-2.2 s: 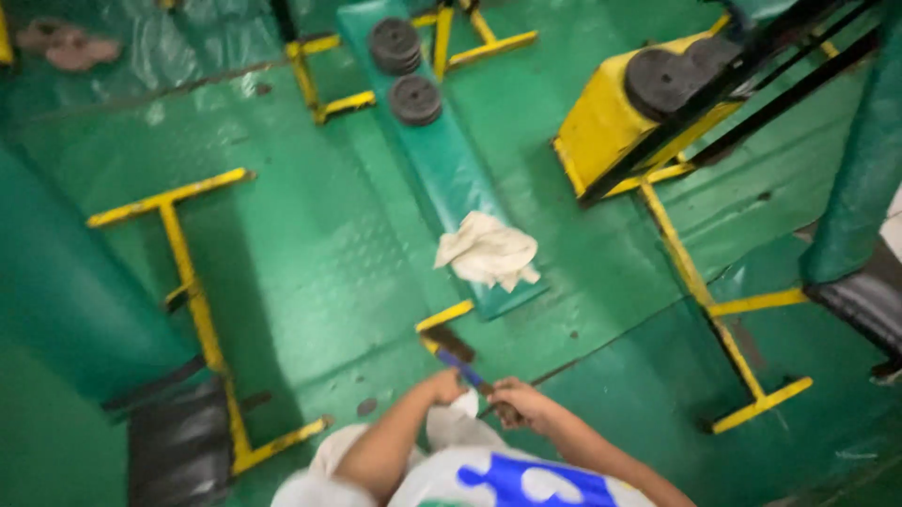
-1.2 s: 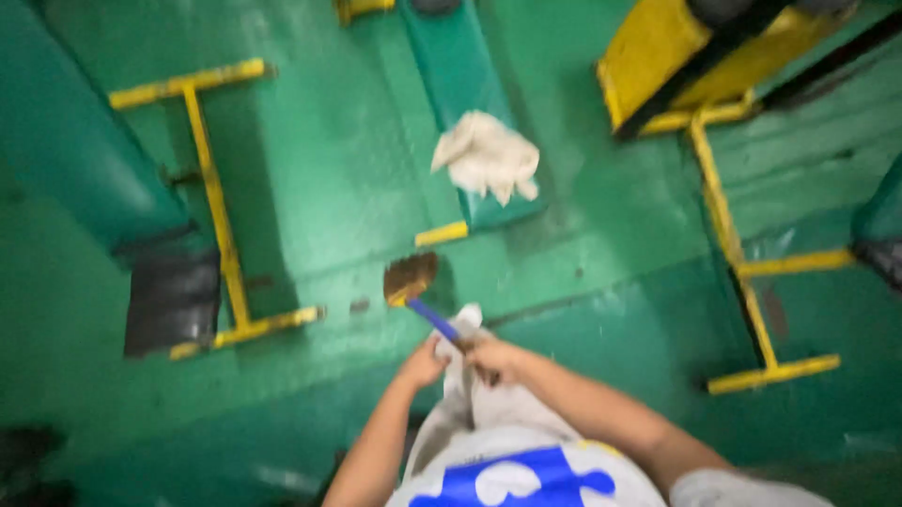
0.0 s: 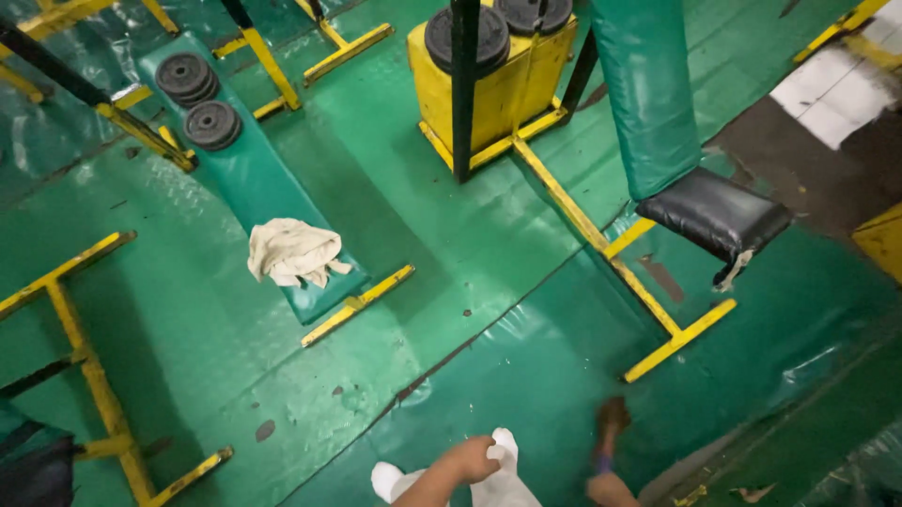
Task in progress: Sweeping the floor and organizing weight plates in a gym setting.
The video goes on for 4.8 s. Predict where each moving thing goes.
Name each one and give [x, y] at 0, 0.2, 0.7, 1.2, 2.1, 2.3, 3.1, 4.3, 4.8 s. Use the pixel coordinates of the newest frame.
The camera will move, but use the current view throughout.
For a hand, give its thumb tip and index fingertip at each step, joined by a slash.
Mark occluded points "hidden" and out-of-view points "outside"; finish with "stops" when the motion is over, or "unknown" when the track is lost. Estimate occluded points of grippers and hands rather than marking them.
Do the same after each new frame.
broom with blue handle and brown bristles: [605, 452] [556, 422] [474, 397] outside [573, 356] [653, 336] [569, 314] [545, 181] [483, 251]
left hand: [499, 461]/[492, 438] [504, 465]/[498, 435] [501, 480]/[499, 431] [469, 487]/[470, 446] [475, 464]/[473, 419] [487, 444]/[477, 404] [573, 379]/[560, 336] [495, 337]/[471, 314] [544, 284]/[516, 268]
right hand: [578, 493]/[579, 497] [547, 464]/[546, 470] [532, 464]/[529, 465] outside [591, 442]/[592, 428] [635, 396]/[640, 390] [634, 355]/[623, 351] [596, 218]/[591, 216] [553, 256]/[548, 254]

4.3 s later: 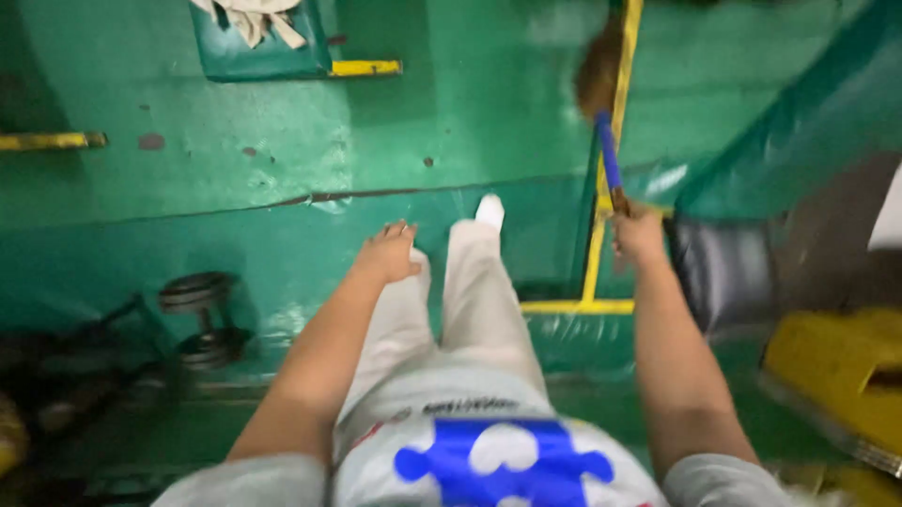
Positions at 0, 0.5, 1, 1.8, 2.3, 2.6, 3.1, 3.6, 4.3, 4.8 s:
broom with blue handle and brown bristles: [605, 130] [475, 155] [653, 84] [486, 151] [609, 38] [550, 79] [516, 80] [440, 131] [375, 208] [156, 201]
left hand: [419, 273]/[413, 228] [504, 257]/[492, 213] [530, 228]/[515, 187] [567, 207]/[559, 146] [537, 229]/[530, 176] [500, 242]/[481, 187] [488, 256]/[467, 206] [409, 300]/[381, 258] [361, 348]/[331, 315] [323, 345]/[293, 329]
right hand: [612, 219]/[612, 209] [540, 220]/[538, 207] [645, 176]/[650, 162] [564, 204]/[553, 190] [613, 124]/[610, 107] [561, 161]/[561, 140] [586, 178]/[583, 156] [492, 186]/[489, 170] [392, 220]/[399, 226] [287, 234]/[266, 216]

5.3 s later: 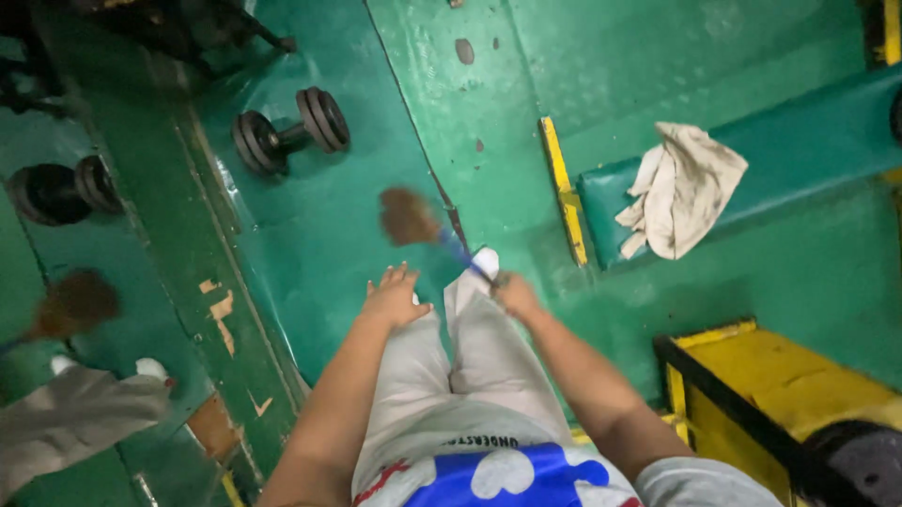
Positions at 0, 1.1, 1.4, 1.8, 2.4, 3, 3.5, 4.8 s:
broom with blue handle and brown bristles: [447, 239] [437, 74] [351, 36] [270, 38] outside outside outside [471, 8]
left hand: [428, 311]/[414, 268] [325, 180]/[319, 148] [325, 171]/[318, 141] [292, 160]/[278, 134] [375, 79]/[371, 50] [287, 26]/outside [311, 5]/outside outside
right hand: [495, 288]/[489, 278] [447, 171]/[456, 158] [388, 146]/[394, 135] [311, 73]/[309, 76] [446, 54]/[446, 45] [452, 28]/[451, 29] [346, 66]/[343, 45] [483, 71]/[494, 74]

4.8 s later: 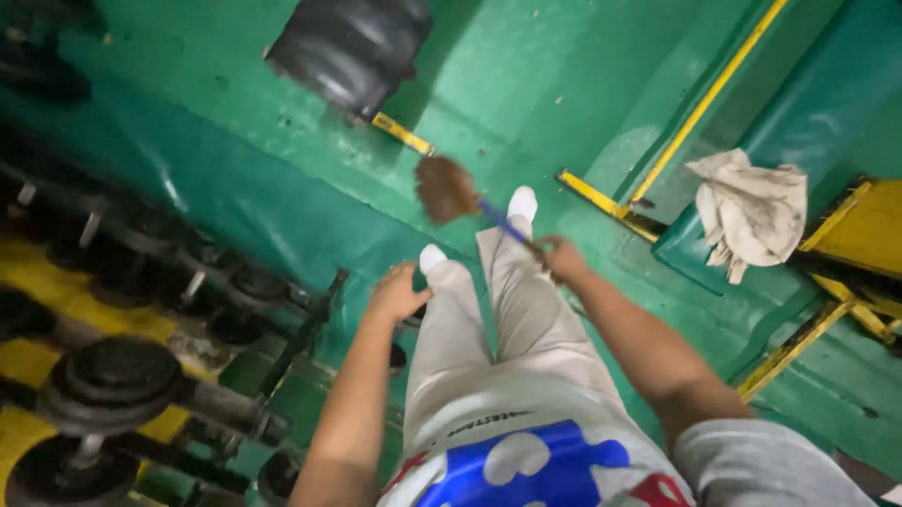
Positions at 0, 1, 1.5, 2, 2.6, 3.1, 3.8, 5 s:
broom with blue handle and brown bristles: [488, 210] [638, 110] outside outside outside outside outside [706, 57]
left hand: [432, 293]/[411, 260] [590, 179]/[570, 140] [571, 115]/[562, 74] [504, 34]/outside [545, 4]/outside outside outside outside
right hand: [536, 253]/[539, 240] [673, 161]/[662, 150] [644, 116]/[643, 86] [620, 36]/[617, 31] [603, 29]/[598, 23] outside outside [705, 96]/[688, 112]

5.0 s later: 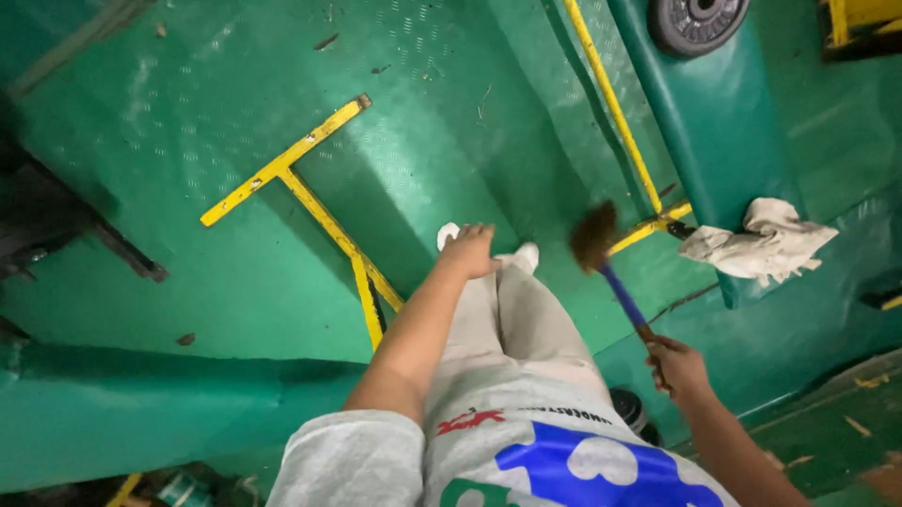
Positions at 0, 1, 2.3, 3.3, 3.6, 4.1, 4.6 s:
broom with blue handle and brown bristles: [610, 277] [555, 95] [372, 24] [163, 36] [219, 52] outside outside
left hand: [500, 267]/[488, 226] [482, 232]/[452, 197] [374, 139]/[338, 104] [286, 117]/[249, 119] [269, 90]/[238, 107] [237, 14]/[210, 45] [207, 15]/[176, 46]
right hand: [649, 341]/[646, 332] [611, 175]/[605, 163] [438, 92]/[440, 83] [297, 27]/[283, 11] outside outside outside

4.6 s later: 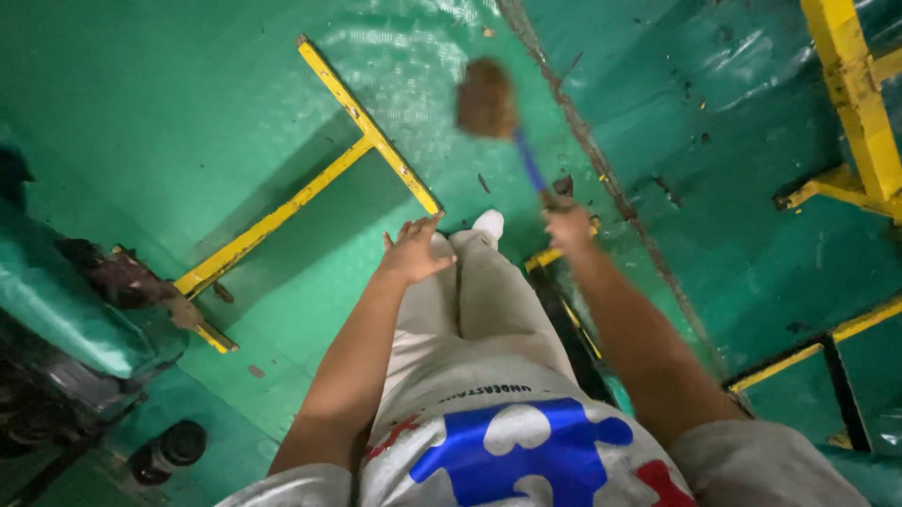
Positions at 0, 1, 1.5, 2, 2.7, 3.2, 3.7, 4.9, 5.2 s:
broom with blue handle and brown bristles: [521, 144] [532, 43] [477, 42] [439, 56] [299, 47] outside outside [514, 58] [345, 200]
left hand: [454, 264]/[438, 212] [449, 170]/[419, 132] [467, 142]/[438, 106] [419, 178]/[386, 152] [417, 182]/[379, 146] [445, 82]/[409, 16] [483, 122]/[458, 71] [409, 258]/[370, 244] [401, 297]/[364, 289]
right hand: [542, 213]/[547, 205] [560, 106]/[560, 113] [561, 130]/[554, 120] [515, 101]/[524, 95] [393, 89]/[389, 85] outside [602, 100]/[603, 90] [512, 75]/[515, 74] [410, 187]/[398, 169]

